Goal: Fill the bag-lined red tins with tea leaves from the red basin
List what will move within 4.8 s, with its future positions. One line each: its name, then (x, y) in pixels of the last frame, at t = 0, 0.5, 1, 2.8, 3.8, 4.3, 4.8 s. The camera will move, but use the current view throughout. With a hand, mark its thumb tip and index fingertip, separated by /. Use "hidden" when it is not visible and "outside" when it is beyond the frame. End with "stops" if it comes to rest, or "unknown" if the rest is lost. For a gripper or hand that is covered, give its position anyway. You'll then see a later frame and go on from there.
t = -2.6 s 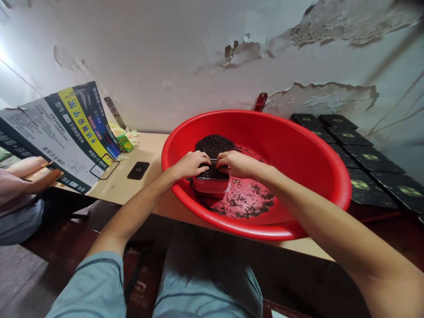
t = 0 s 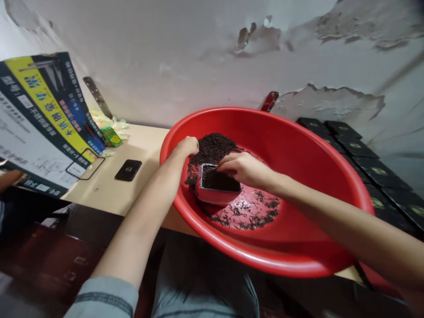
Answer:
left hand: (195, 152)/(198, 153) (191, 143)/(194, 141) (193, 145)/(195, 142) (201, 161)/(205, 162) (192, 177)/(198, 174) unknown
right hand: (226, 167)/(216, 173) (210, 170)/(199, 167) (209, 152)/(205, 155) (250, 172)/(236, 171) (241, 180)/(229, 183) (252, 171)/(237, 172) (256, 166)/(244, 168)

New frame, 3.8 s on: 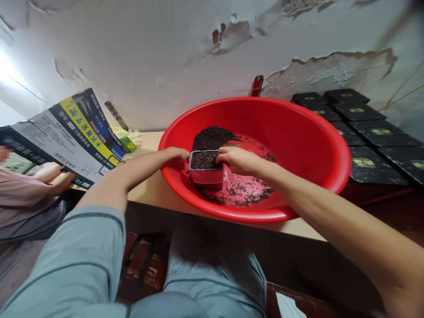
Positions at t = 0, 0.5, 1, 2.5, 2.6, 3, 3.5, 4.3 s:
red tea tin: (207, 170) (208, 166) (207, 167) (207, 167) (207, 167) (207, 167) (208, 166) (224, 158)
translucent plastic liner bag: (207, 168) (208, 165) (208, 165) (208, 165) (208, 165) (208, 165) (208, 165) (224, 156)
right hand: (223, 159)/(215, 164) (230, 151)/(219, 154) (236, 147)/(227, 150) (245, 143)/(236, 146) (248, 143)/(238, 145) (244, 144)/(235, 147) (245, 145)/(235, 148) (249, 133)/(245, 130)

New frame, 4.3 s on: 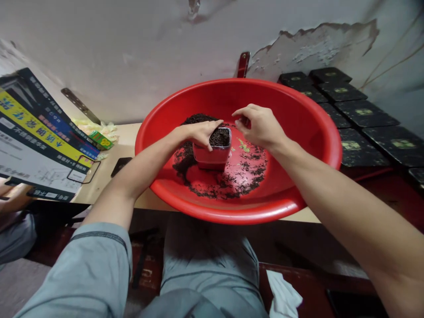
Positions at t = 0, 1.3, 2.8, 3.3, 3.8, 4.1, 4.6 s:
left hand: (211, 152)/(228, 120) (193, 121)/(196, 121) (187, 125)/(189, 123) (193, 124)/(196, 125) (208, 133)/(205, 124) (208, 133)/(205, 125) (212, 139)/(208, 140)

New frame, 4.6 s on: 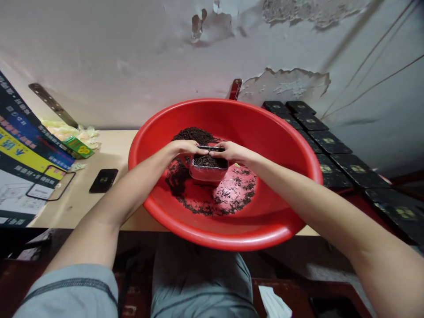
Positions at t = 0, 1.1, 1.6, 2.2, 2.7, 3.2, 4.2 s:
translucent plastic liner bag: (209, 165) (210, 163) (210, 163) (210, 163) (210, 163) (210, 161) (212, 146)
right hand: (208, 155)/(211, 154) (212, 146)/(213, 149) (216, 144)/(211, 143) (225, 143)/(223, 143) (230, 171)/(225, 162) (225, 168)/(219, 160) (221, 150)/(218, 134)

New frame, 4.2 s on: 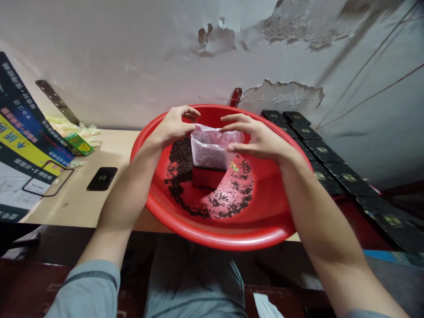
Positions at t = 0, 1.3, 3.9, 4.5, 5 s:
red tea tin: (209, 173) (203, 175) (202, 165) (194, 162) (196, 179)
translucent plastic liner bag: (213, 148) (212, 147) (204, 137) (205, 143) (207, 172)
left hand: (194, 128)/(198, 117) (183, 162)/(185, 155) (205, 161)/(193, 133) (193, 162)/(196, 132) (193, 160)/(195, 138)
right hand: (222, 151)/(219, 137) (215, 183)/(207, 168) unknown

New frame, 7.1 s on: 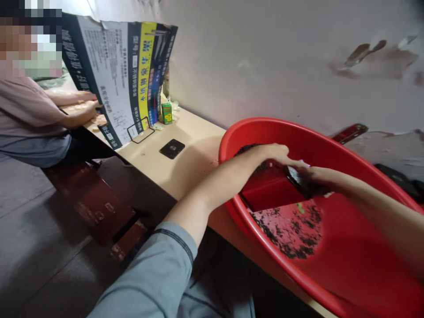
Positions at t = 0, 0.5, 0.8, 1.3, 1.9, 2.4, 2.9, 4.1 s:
red tea tin: (278, 187) (269, 193) (276, 205) (260, 194) (269, 199) (274, 197) (274, 197) (270, 194)
translucent plastic liner bag: (298, 172) (283, 180) (289, 195) (271, 185) (279, 191) (280, 185) (279, 183) (272, 183)
black tin lid: (172, 148) (172, 148) (172, 148) (172, 148) (172, 148) (172, 148) (172, 148) (205, 112)
left hand: (301, 170)/(281, 169) (266, 183)/(279, 183) unknown

